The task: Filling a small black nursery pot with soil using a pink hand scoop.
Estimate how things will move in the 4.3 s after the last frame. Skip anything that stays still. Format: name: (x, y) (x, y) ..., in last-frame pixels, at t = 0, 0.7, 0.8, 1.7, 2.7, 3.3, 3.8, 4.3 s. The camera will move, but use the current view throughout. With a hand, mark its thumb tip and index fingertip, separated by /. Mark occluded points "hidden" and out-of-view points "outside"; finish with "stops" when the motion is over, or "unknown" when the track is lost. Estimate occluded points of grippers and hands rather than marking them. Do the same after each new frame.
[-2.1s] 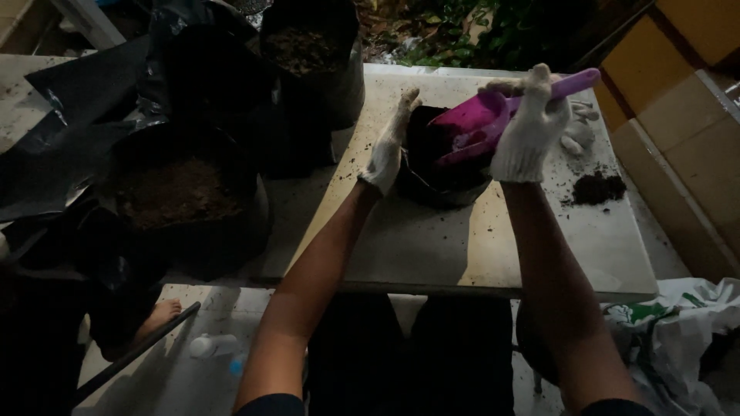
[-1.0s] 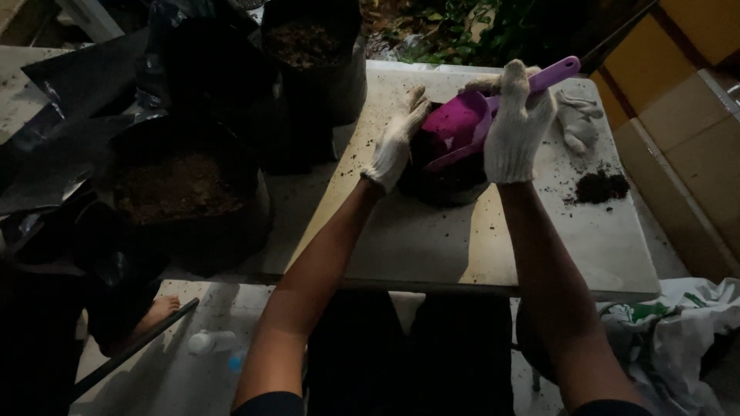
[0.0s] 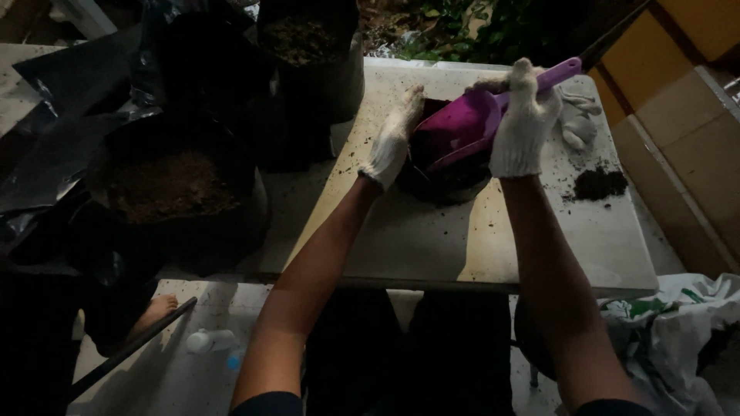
pink plastic hand scoop: (479, 119) (519, 108) (519, 109) (506, 102) (513, 111) (502, 109) (521, 105) (509, 113)
right hand: (524, 62)/(514, 88) (571, 55)/(553, 66) (578, 54)/(562, 64) (520, 68)/(522, 64) (544, 69)/(543, 74) (529, 71)/(524, 73) (574, 74)/(567, 79) (539, 80)/(534, 91)

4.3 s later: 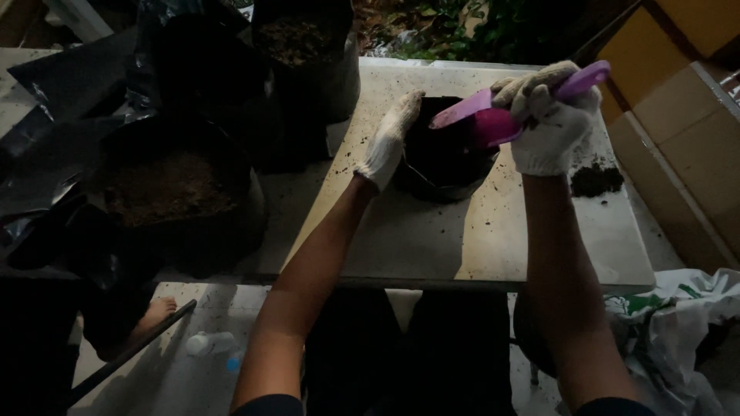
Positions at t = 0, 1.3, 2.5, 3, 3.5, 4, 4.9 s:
pink plastic hand scoop: (506, 112) (514, 122) (491, 127) (495, 127) (499, 123) (488, 134) (489, 124)
right hand: (535, 79)/(531, 90) (570, 88)/(569, 86) (527, 95)/(528, 92) (533, 100)/(535, 95) (536, 107)/(540, 94) (500, 116)/(501, 114) (456, 115)/(459, 112)

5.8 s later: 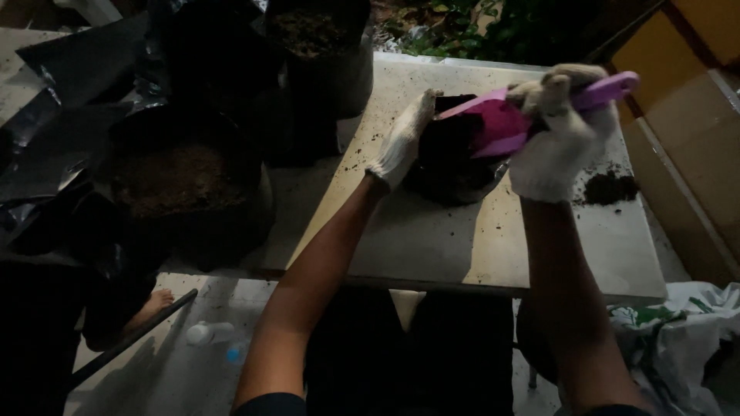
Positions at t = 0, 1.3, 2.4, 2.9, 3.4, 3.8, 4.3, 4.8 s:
pink plastic hand scoop: (509, 120) (578, 109) outside outside outside outside outside outside
left hand: (426, 98)/(441, 88) (483, 99)/(473, 72) (702, 321)/(725, 297) (653, 351)/(657, 350) (686, 397)/(709, 408) (646, 384)/(652, 386) outside/(626, 399) outside/(713, 379)
right hand: (554, 77)/(548, 82) (634, 87)/(622, 93) outside outside outside outside outside outside

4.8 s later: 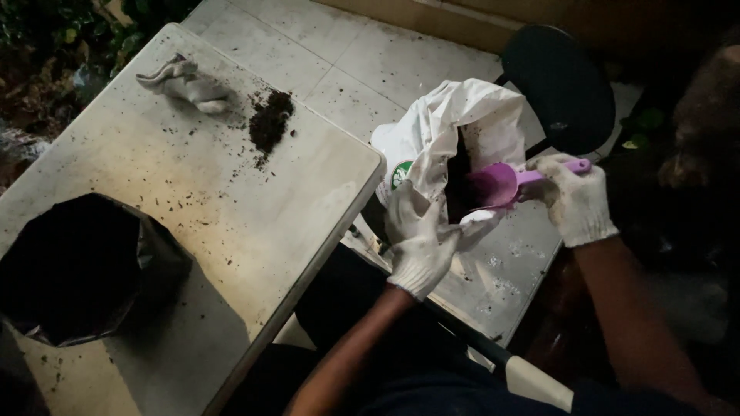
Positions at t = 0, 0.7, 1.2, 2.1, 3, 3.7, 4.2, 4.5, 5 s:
pink plastic hand scoop: (501, 185) (496, 192) (493, 197) (483, 210) (474, 208) (457, 193) (462, 198) (479, 199) (507, 185)
left hand: (463, 231)/(444, 194) (429, 206)/(423, 179) (426, 232)/(433, 188) (430, 230)/(436, 183) (423, 214)/(403, 162) (430, 213)/(413, 160) (422, 211)/(400, 166) (418, 217)/(406, 173) (430, 212)/(416, 163)
right hand: (538, 165)/(532, 170) (533, 191)/(526, 180) (507, 198)/(513, 195) (500, 213)/(515, 223) (485, 209)/(502, 231) (459, 200)/(463, 209) (472, 196)/(475, 216) (497, 202)/(500, 222) (536, 195)/(536, 218)

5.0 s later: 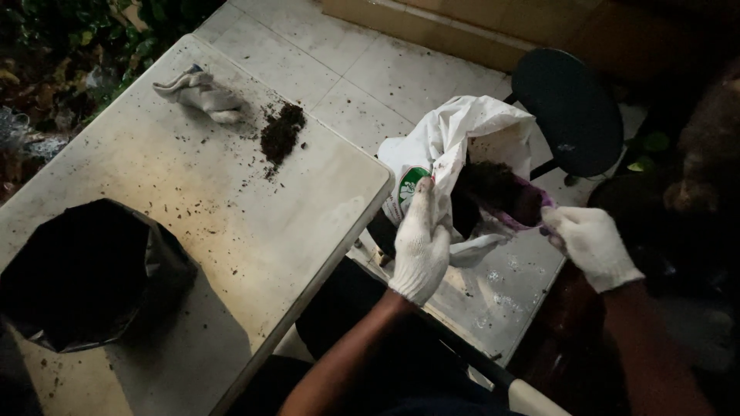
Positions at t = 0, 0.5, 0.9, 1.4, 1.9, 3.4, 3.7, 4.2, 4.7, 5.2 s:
pink plastic hand scoop: (516, 202) (526, 190) (369, 237) (248, 250) (214, 234) outside outside (3, 299) (11, 282) (18, 275)
left hand: (439, 227)/(426, 178) (415, 203)/(395, 157) (237, 298)/(227, 231) (72, 363)/(69, 287) (77, 286)/(91, 241) outside/(9, 271) outside/(8, 270) outside/(8, 262) outside/(14, 260) (2, 300)/(25, 255)
right hand: (545, 213)/(545, 237) (569, 192)/(562, 226) (405, 230)/(428, 263) (273, 240)/(310, 265) (217, 215)/(260, 222) outside outside outside outside outside

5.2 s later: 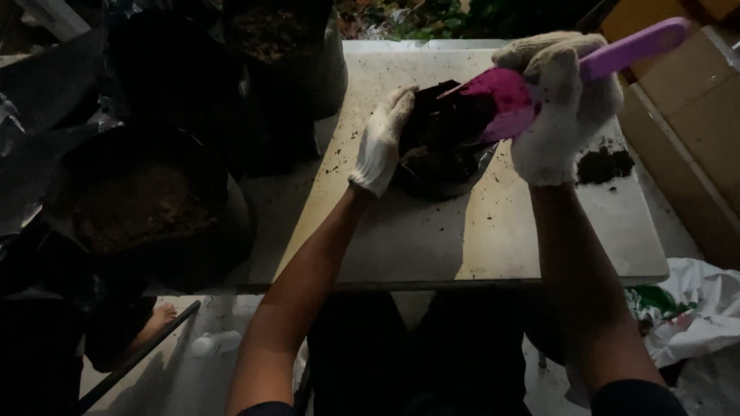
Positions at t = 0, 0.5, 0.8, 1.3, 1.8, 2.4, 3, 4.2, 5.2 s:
pink plastic hand scoop: (518, 99) (500, 114) (493, 111) (501, 110) (478, 124) (464, 126) (489, 105) (509, 110) (474, 99)
right hand: (552, 52)/(536, 68) (530, 70)/(518, 92) (504, 72)/(506, 76) (533, 62)/(528, 77) (492, 88)/(497, 91) (461, 77)/(459, 99) (520, 59)/(508, 73) (488, 63)/(489, 81) (498, 67)/(492, 71)

